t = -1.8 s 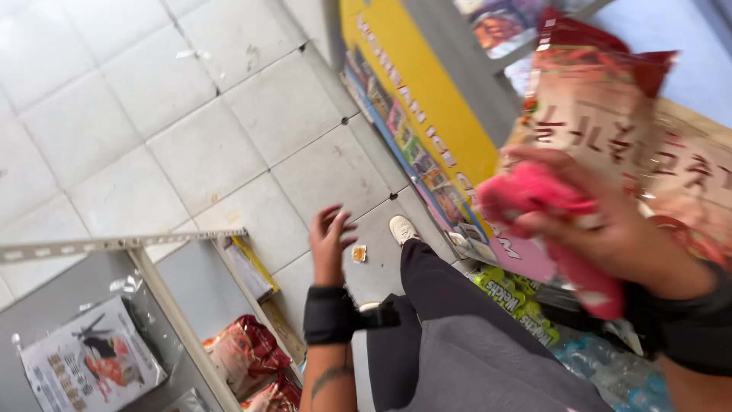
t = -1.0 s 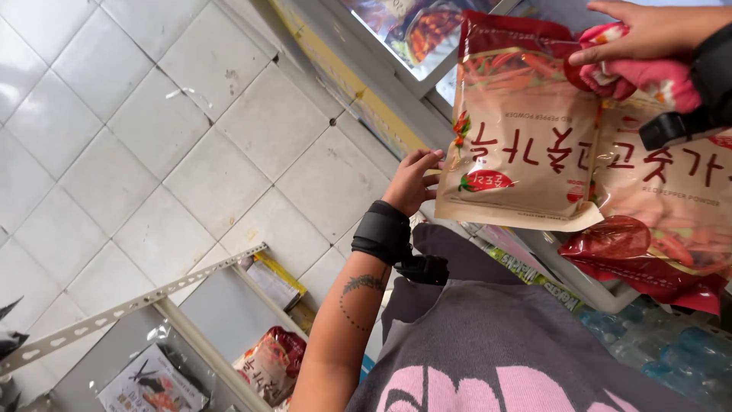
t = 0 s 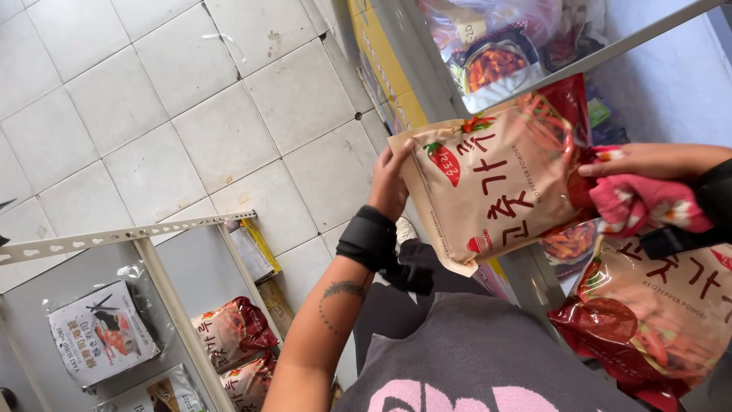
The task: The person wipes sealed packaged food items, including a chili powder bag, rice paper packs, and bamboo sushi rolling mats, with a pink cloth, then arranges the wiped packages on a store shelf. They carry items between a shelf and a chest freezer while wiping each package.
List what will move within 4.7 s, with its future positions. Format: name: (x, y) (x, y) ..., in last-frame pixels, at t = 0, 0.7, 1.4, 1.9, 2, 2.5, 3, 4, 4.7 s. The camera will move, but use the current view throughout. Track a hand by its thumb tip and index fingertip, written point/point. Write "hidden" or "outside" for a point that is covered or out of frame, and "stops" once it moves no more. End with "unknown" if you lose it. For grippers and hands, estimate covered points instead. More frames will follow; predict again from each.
pink floral cloth: (640, 200) (608, 140) (307, 219) outside outside outside outside (0, 308) outside
red pepper powder bag: (498, 177) (411, 45) outside outside outside outside outside outside outside
left hand: (407, 144)/(414, 143) (303, 126)/(312, 53) outside (87, 386)/outside (108, 377)/(19, 372) (74, 347)/outside outside outside (77, 284)/outside
right hand: (690, 160)/(682, 148) (561, 107)/(531, 88) (256, 194)/(264, 183) outside outside outside outside (54, 313)/outside outside

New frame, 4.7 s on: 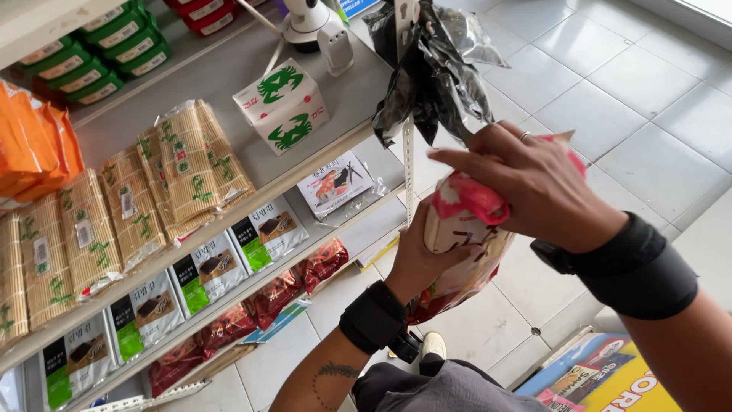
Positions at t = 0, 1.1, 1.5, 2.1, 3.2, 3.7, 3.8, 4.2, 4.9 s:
pink floral cloth: (480, 195) (496, 204) (458, 208) (600, 219) (517, 302) (505, 232) (507, 250) (477, 286) (447, 302)
red pepper powder bag: (469, 235) (456, 262) (447, 245) (469, 230) (477, 261) (468, 278) (465, 277) (441, 251) (417, 281)
left hand: (472, 249)/(446, 192) (464, 259)/(439, 210) (442, 250)/(419, 216) (427, 251)/(414, 207) (461, 237)/(465, 246) (444, 271)/(441, 287) (435, 272)/(430, 290) (408, 238)/(417, 243) (388, 280)/(397, 282)
right hand: (471, 210)/(438, 158) (456, 226)/(433, 207) (443, 211)/(447, 181) (592, 212)/(589, 197) (488, 312)/(476, 291) (496, 216)/(506, 200) (504, 221)/(502, 216) (474, 277)/(484, 262) (445, 320)/(449, 292)

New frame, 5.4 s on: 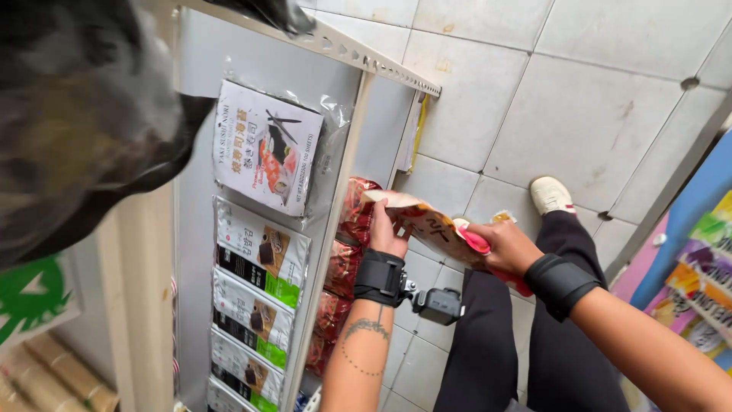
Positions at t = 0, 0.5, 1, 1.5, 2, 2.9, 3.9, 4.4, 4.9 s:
pink floral cloth: (483, 246) (462, 233) (424, 166) (436, 160) (430, 152) (503, 174) outside outside outside
red pepper powder bag: (435, 229) (422, 200) (382, 158) (373, 144) (376, 139) (392, 154) stops
left hand: (384, 203)/(393, 199) (392, 222)/(393, 215) (377, 204)/(386, 200) (366, 190)/(377, 188) (387, 192)/(379, 192) (488, 203)/(494, 195) outside outside outside
right hand: (474, 250)/(462, 232) (440, 208)/(438, 200) (399, 151)/(399, 140) (422, 141)/(429, 124) (415, 137)/(414, 121) (487, 175)/(509, 115) unknown

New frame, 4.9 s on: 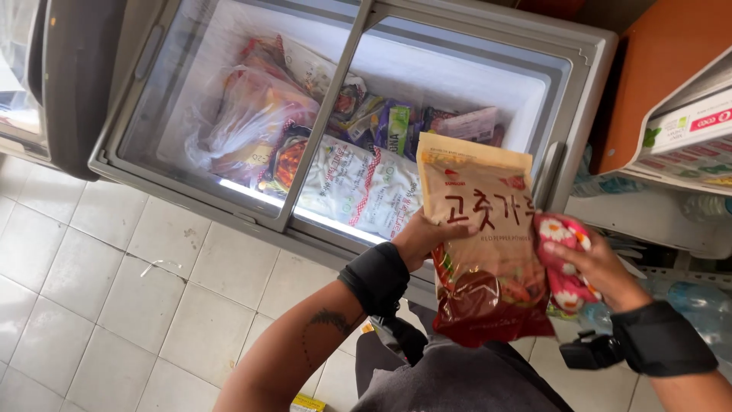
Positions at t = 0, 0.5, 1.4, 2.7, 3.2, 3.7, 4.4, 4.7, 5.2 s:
pink floral cloth: (565, 261) (339, 267) outside (81, 348) hidden hidden outside outside outside
red pepper powder bag: (483, 240) (351, 251) outside outside outside outside outside outside outside
left hand: (471, 229)/(469, 208) (353, 278)/(331, 246) outside outside outside outside outside outside outside
right hand: (550, 246)/(549, 227) (332, 289)/(315, 236) outside (39, 362)/(60, 355) (108, 404)/(110, 392) (83, 405)/(40, 403) outside outside outside

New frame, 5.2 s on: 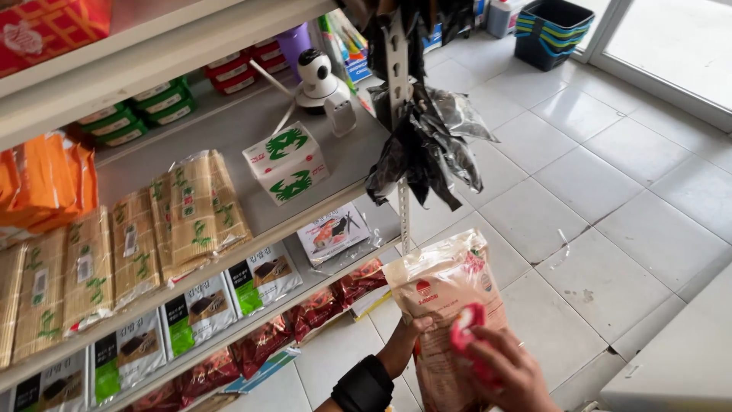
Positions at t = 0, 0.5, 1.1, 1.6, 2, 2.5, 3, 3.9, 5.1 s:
pink floral cloth: (475, 343) (402, 393) (362, 350) (340, 372) (309, 408) outside outside (202, 409) outside
red pepper powder bag: (452, 320) (389, 341) (292, 408) (278, 411) outside outside (180, 402) (200, 371) (148, 405)
left hand: (431, 319)/(445, 321) (361, 344)/(379, 334) outside/(283, 407) (226, 403)/outside (238, 409)/outside outside outside outside outside
right hand: (467, 367)/(468, 340) outside/(398, 389) (364, 404)/(325, 359) (345, 402)/(326, 389) outside outside outside/(196, 404) (187, 382)/(204, 381) outside

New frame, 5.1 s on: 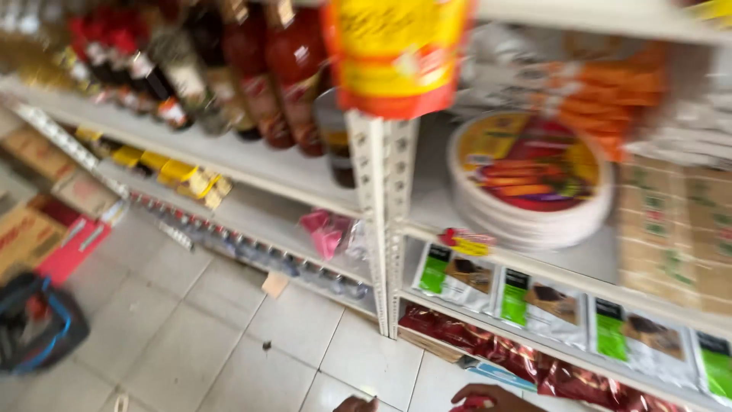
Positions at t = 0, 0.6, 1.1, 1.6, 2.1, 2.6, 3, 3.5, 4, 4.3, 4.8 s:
pink floral cloth: (471, 405) (636, 295) (553, 267) (537, 261) (551, 269) (539, 334) outside outside outside outside hidden
stack of round rice paper packs: (530, 177) (530, 177) (506, 167) (504, 165) (515, 165) (507, 196) outside outside hidden hidden hidden
left hand: (368, 393)/(361, 375) (457, 190)/(419, 158) (458, 155)/(448, 159) (460, 155)/(455, 164) (468, 149)/(470, 155) (462, 203)/(448, 183) (617, 394)/(625, 317) outside unknown
right hand: (469, 407)/(458, 399) (650, 266)/(645, 218) (577, 207)/(562, 220) (567, 210)/(556, 224) (588, 220)/(563, 219) (574, 275)/(573, 269) outside outside unknown

